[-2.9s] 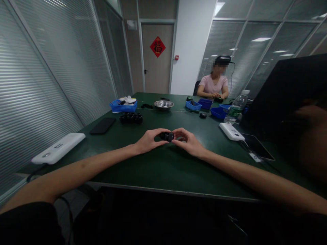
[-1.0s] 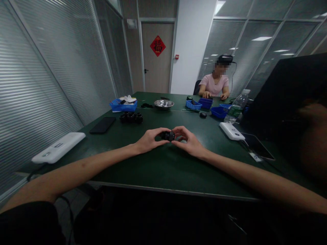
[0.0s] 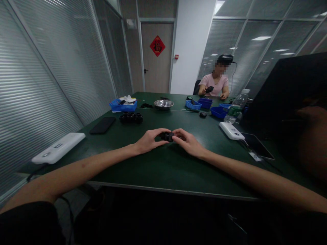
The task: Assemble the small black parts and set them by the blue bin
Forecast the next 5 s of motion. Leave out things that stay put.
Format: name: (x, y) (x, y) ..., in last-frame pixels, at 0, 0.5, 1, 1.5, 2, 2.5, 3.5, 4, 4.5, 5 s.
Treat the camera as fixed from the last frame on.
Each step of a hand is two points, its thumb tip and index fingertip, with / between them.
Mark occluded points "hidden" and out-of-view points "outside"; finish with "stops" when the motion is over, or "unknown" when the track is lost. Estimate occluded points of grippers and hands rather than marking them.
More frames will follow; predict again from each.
small black plastic assembly: (167, 136) (167, 137) (168, 138) (168, 138) (160, 128) (122, 118) (121, 120) stops
left hand: (167, 144)/(171, 132) (167, 144)/(172, 132) (168, 145)/(172, 134) (168, 145)/(172, 133) (163, 133)/(163, 125) (128, 121)/(123, 114) (136, 123)/(138, 117) (156, 157)/(166, 146) (154, 154)/(162, 145) (149, 147)/(155, 139)
right hand: (174, 138)/(172, 135) (173, 139)/(172, 136) (172, 143)/(172, 135) (172, 144)/(173, 135) (175, 140)/(174, 129) (177, 138)/(174, 131) (170, 149)/(165, 141) (169, 152)/(163, 145) stops

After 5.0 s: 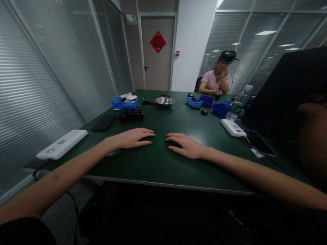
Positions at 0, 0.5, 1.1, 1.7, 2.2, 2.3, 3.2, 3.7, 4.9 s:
small black plastic assembly: (122, 118) (122, 118) (122, 118) (122, 118) (120, 118) (119, 117) (167, 137) stops
left hand: (150, 144)/(156, 136) (150, 143)/(156, 136) (150, 144)/(156, 136) (127, 118)/(118, 113) (126, 120)/(119, 116) (126, 119)/(119, 116) (171, 143)/(171, 137) stops
right hand: (170, 148)/(165, 142) (170, 148)/(165, 142) (171, 148)/(165, 142) (171, 148)/(165, 142) (171, 149)/(165, 142) (171, 149)/(165, 142) (172, 137)/(175, 134) (174, 138)/(171, 131) (175, 138)/(172, 132)

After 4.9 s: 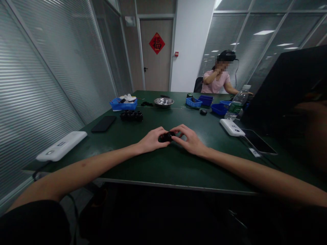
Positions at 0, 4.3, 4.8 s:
left hand: (170, 143)/(171, 137) (175, 161)/(178, 159) (171, 144)/(169, 137)

